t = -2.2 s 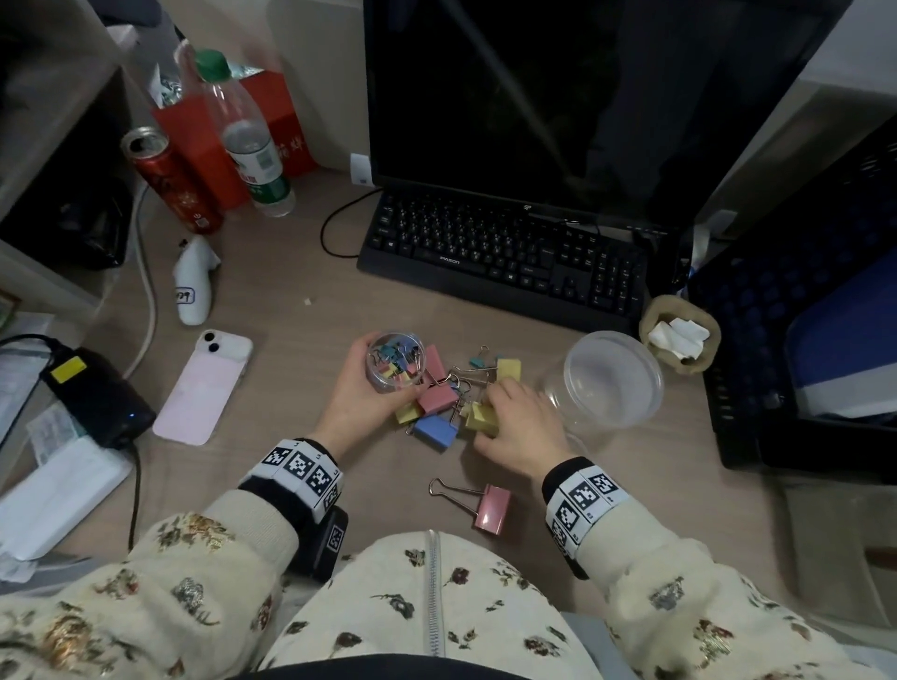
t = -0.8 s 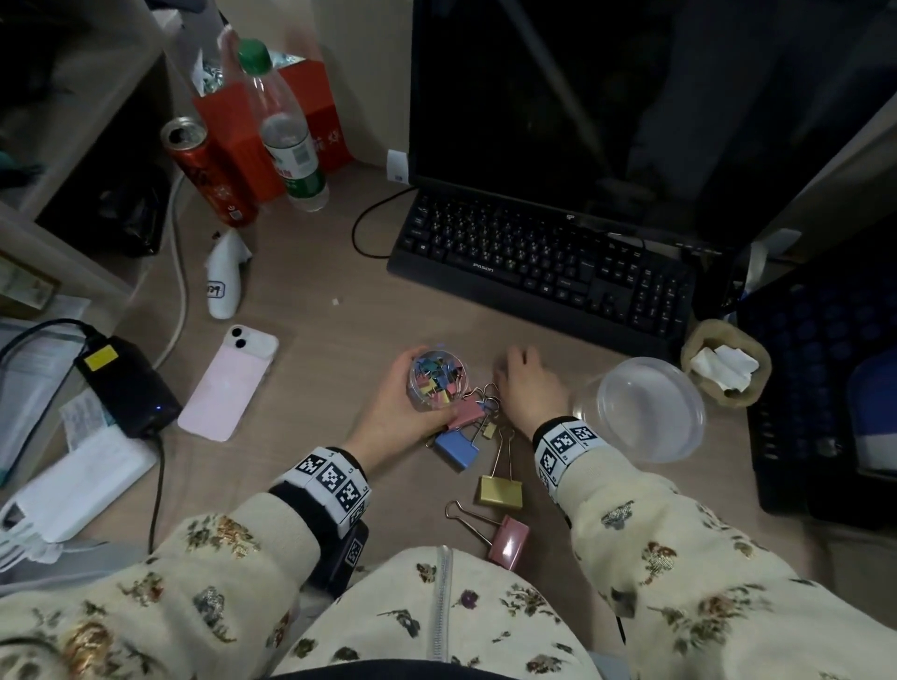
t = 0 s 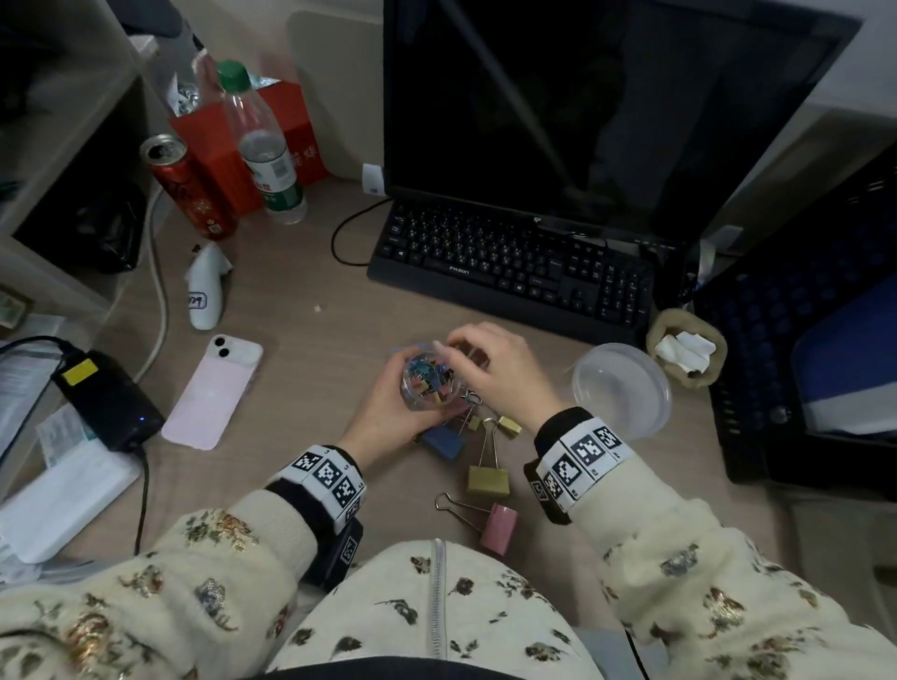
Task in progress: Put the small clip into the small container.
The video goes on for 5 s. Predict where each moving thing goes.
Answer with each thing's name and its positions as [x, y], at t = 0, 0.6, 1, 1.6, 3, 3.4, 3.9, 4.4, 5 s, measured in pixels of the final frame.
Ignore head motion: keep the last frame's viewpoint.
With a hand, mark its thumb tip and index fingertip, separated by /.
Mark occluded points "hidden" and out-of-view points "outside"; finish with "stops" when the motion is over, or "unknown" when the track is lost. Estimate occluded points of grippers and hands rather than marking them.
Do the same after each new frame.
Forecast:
small clear round container of clips: [430, 380] [393, 366] [390, 369] [385, 372] [397, 379] [401, 381] [402, 379] [405, 381] [424, 388]
large blue binder clip: [443, 442] [442, 439] [437, 443] [386, 480] [380, 487] stops
large pink binder clip: [442, 406] [442, 406] [442, 406] [442, 406] [442, 406] [445, 427] stops
small blue binder clip: hidden hidden hidden [468, 402] hidden [476, 438] hidden hidden [425, 391]
left hand: [470, 410]/[430, 356] [431, 391]/[385, 341] [424, 393]/[378, 339] [422, 397]/[380, 348] [433, 405]/[394, 355] [434, 409]/[396, 356] [435, 410]/[399, 355] [438, 411]/[404, 356] [449, 423]/[427, 365]
right hand: [440, 350]/[446, 350] [436, 452]/[441, 408] [436, 425]/[448, 384] [404, 480]/[404, 470] [466, 425]/[464, 392] [456, 448]/[468, 411] [473, 446]/[467, 413] [494, 418]/[486, 410] [453, 376]/[451, 358]

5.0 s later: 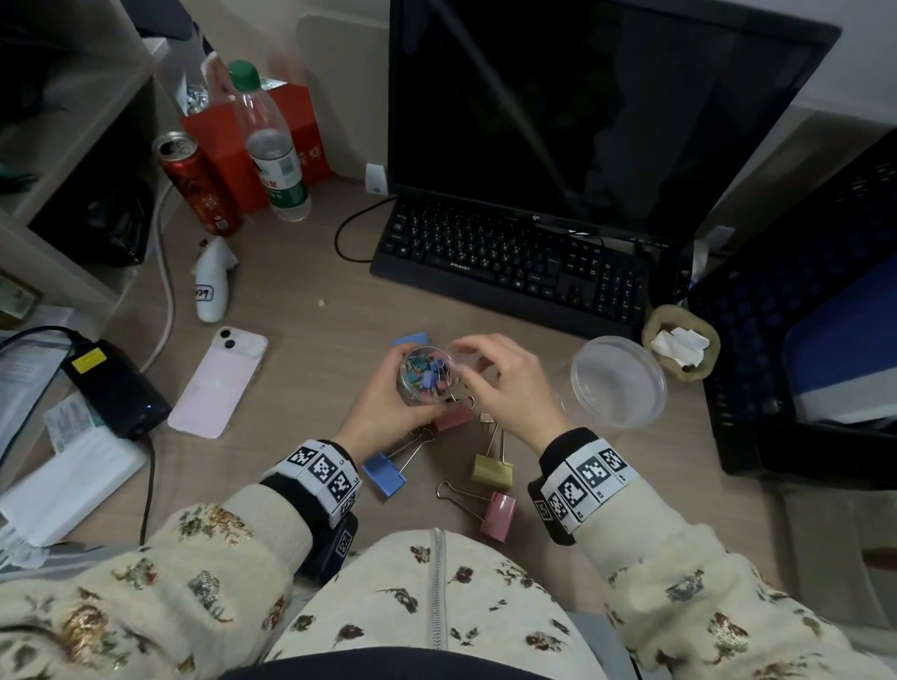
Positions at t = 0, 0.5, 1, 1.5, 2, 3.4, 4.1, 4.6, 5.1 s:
small clear round container of clips: [426, 377] [411, 376] [415, 379] [391, 365] [382, 357] [371, 361] [383, 365] [392, 371] [410, 380]
large pink binder clip: [454, 416] [454, 416] [454, 416] [441, 414] [483, 376] stops
small yellow binder clip: [486, 416] [479, 418] [474, 364] hidden hidden hidden hidden hidden hidden
small binder clip: hidden hidden hidden hidden hidden hidden [448, 421] [466, 404] hidden
small yellow binder clip: hidden hidden hidden hidden hidden [427, 415] hidden hidden [475, 413]
left hand: [451, 412]/[429, 355] [442, 406]/[411, 352] [444, 409]/[412, 353] [424, 391]/[389, 346] [413, 380]/[377, 337] [402, 386]/[364, 342] [411, 393]/[374, 342] [419, 399]/[383, 346] [438, 414]/[411, 357]
right hand: [455, 364]/[453, 347] [487, 434]/[482, 408] [481, 370]/[474, 362] [437, 394]/[458, 372] [466, 387]/[494, 367] [425, 425]/[430, 396] [436, 434]/[443, 394] [463, 413]/[460, 404] [462, 356]/[455, 346]

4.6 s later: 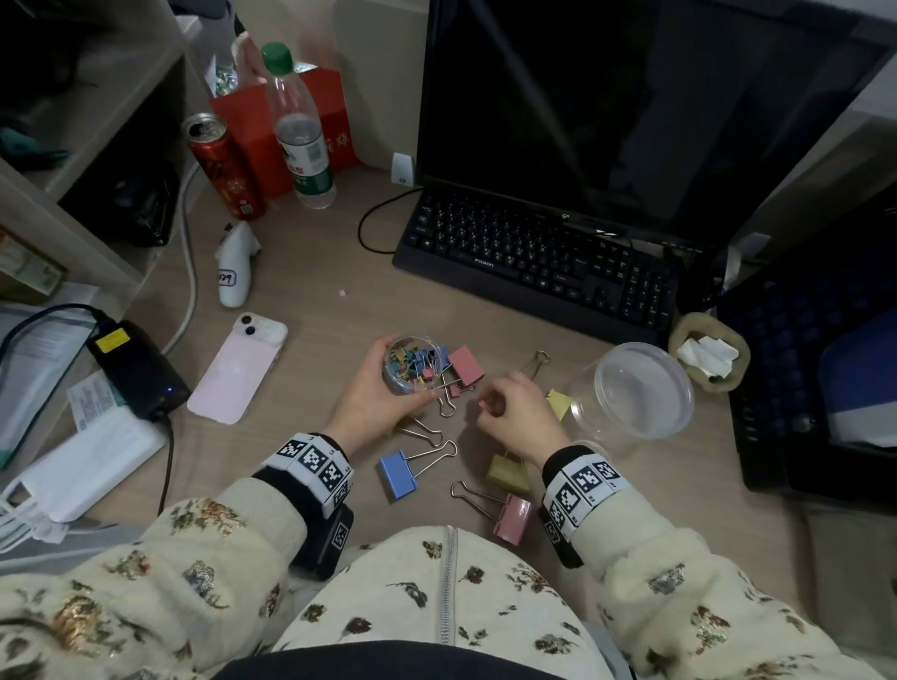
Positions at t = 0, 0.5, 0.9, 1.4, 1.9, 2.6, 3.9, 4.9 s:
small clear round container of clips: [412, 366] [431, 377] [423, 374] [423, 377] [386, 328] [391, 346] [397, 359] [389, 373]
small yellow binder clip: hidden [496, 414] [494, 412] [488, 377] [395, 337] [400, 355] [403, 370] hidden
left hand: [438, 396]/[404, 341] [458, 413]/[432, 354] [449, 406]/[421, 348] [448, 411]/[423, 353] [419, 355]/[380, 311] [423, 373]/[385, 324] [428, 390]/[394, 334] [411, 411]/[403, 357]
right hand: [482, 413]/[479, 404] [486, 355]/[479, 344] [501, 429]/[492, 394] [485, 386]/[482, 378] [480, 403]/[467, 395] [462, 415]/[462, 395] [484, 421]/[476, 416] [374, 402]/[375, 358]

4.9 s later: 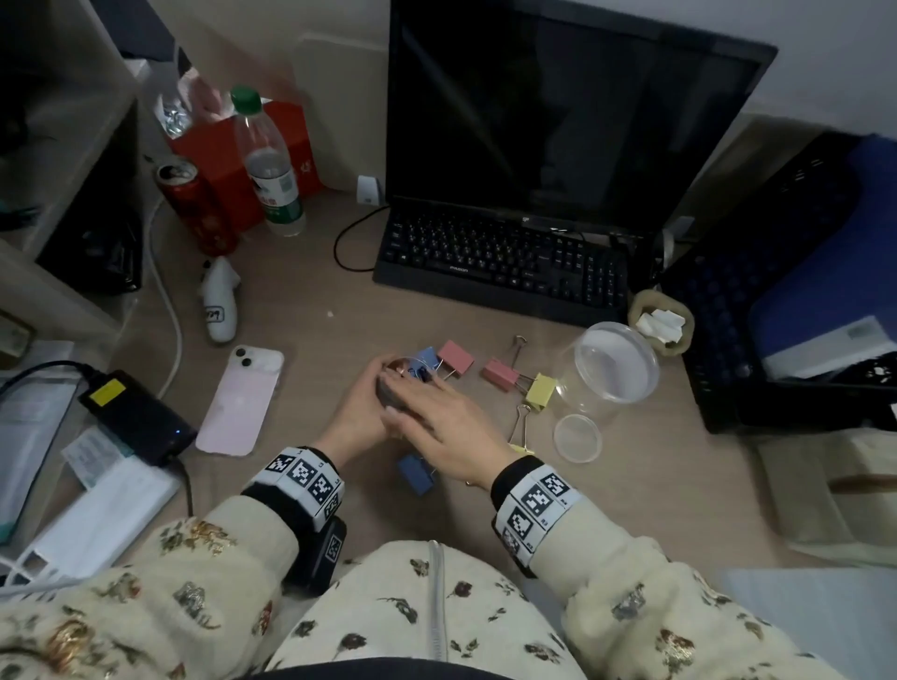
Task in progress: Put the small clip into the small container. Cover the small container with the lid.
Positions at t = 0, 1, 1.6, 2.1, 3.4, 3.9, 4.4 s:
small clear round container of clips: [397, 381] [412, 378] [420, 379] [444, 377] [459, 352] [463, 315] [476, 299]
small clear round lid: [577, 437] [566, 446] [582, 425] [453, 370] [465, 347] [465, 313] [476, 298]
left hand: [423, 412]/[406, 365] [435, 413]/[413, 355] [446, 414]/[419, 352] [462, 400]/[463, 359] [467, 389]/[487, 334] [474, 346]/[477, 296] [458, 350]/[431, 309]
right hand: [396, 408]/[387, 369] [547, 448]/[571, 424] [565, 413]/[563, 415] [438, 386]/[446, 340] [434, 351]/[461, 295] [439, 329]/[477, 280] [458, 317]/[486, 281]

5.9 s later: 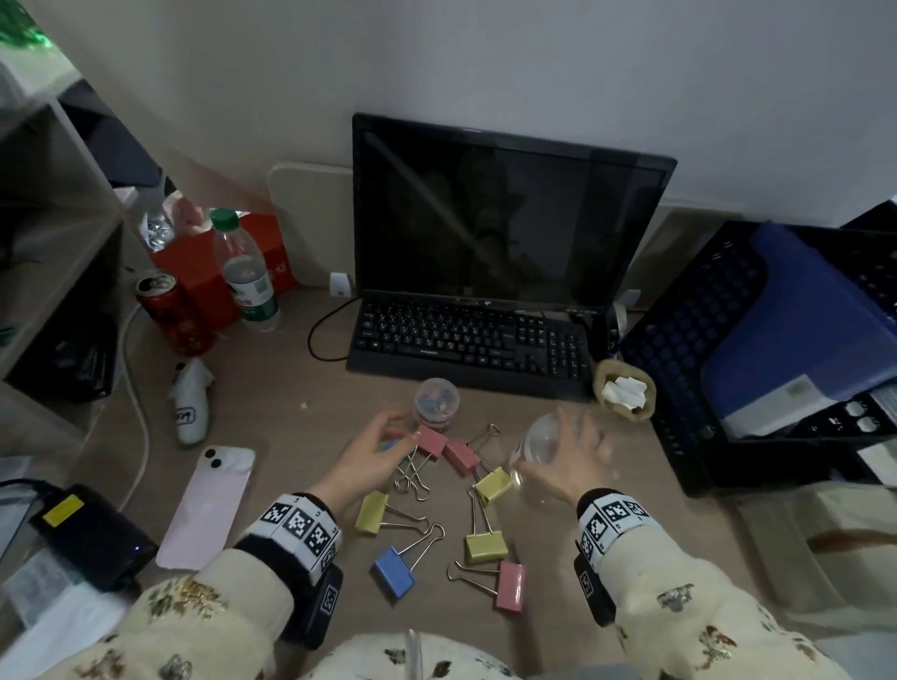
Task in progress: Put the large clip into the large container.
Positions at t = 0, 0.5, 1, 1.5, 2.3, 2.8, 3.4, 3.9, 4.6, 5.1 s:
large clear plastic jar: [547, 456] [465, 424] [452, 436] [459, 442] [492, 444] [486, 423] [474, 422] [460, 428] [444, 422] [395, 444]
large clear round lid: [554, 440] [475, 399] [462, 420] [474, 425] [528, 405] [578, 450] [568, 486] [553, 478] [556, 469] [556, 469]
left hand: [419, 433]/[408, 412] [490, 483]/[467, 367] [470, 496]/[458, 390] [473, 496]/[457, 395] [508, 495]/[479, 395] [507, 469]/[465, 378] [490, 463]/[453, 375] [472, 469]/[431, 378] [437, 433]/[408, 378] [389, 437]/[358, 399]
right hand: [509, 461]/[562, 402] [443, 406]/[485, 351] [427, 449]/[445, 368] [445, 446]/[447, 373] [514, 410]/[509, 379] [593, 434]/[603, 418] [544, 465]/[593, 446] [534, 476]/[532, 453] [501, 407]/[478, 388] [457, 527]/[499, 504]

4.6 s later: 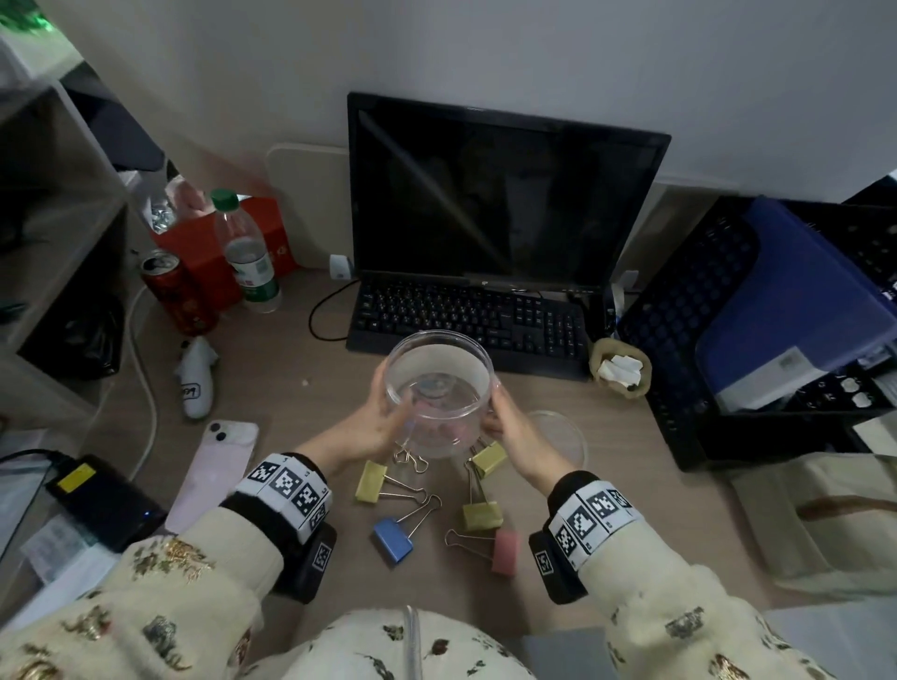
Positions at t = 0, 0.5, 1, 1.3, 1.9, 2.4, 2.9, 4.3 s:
large clear plastic jar: [439, 393] [391, 416] [398, 423] [413, 436] [423, 443] [418, 437] [419, 436] [390, 444]
large yellow binder clip: [482, 516] [474, 519] [497, 488] [474, 426] [442, 471] [434, 450] [433, 448] [407, 469]
large yellow binder clip: [488, 458] [488, 458] [488, 458] [488, 458] [491, 454] [494, 451] [500, 451] [384, 484]
left hand: [429, 396]/[404, 350] [386, 405]/[356, 372] [390, 420]/[371, 375] [408, 436]/[390, 388] [429, 458]/[413, 393] [406, 434]/[396, 395] [412, 431]/[394, 393] [378, 460]/[377, 400]
right hand: [493, 376]/[472, 359] [453, 495]/[495, 476] [476, 479]/[492, 467] [456, 437]/[464, 409] [437, 449]/[438, 416] [488, 456]/[509, 425] [487, 457]/[510, 434] [391, 440]/[402, 457]

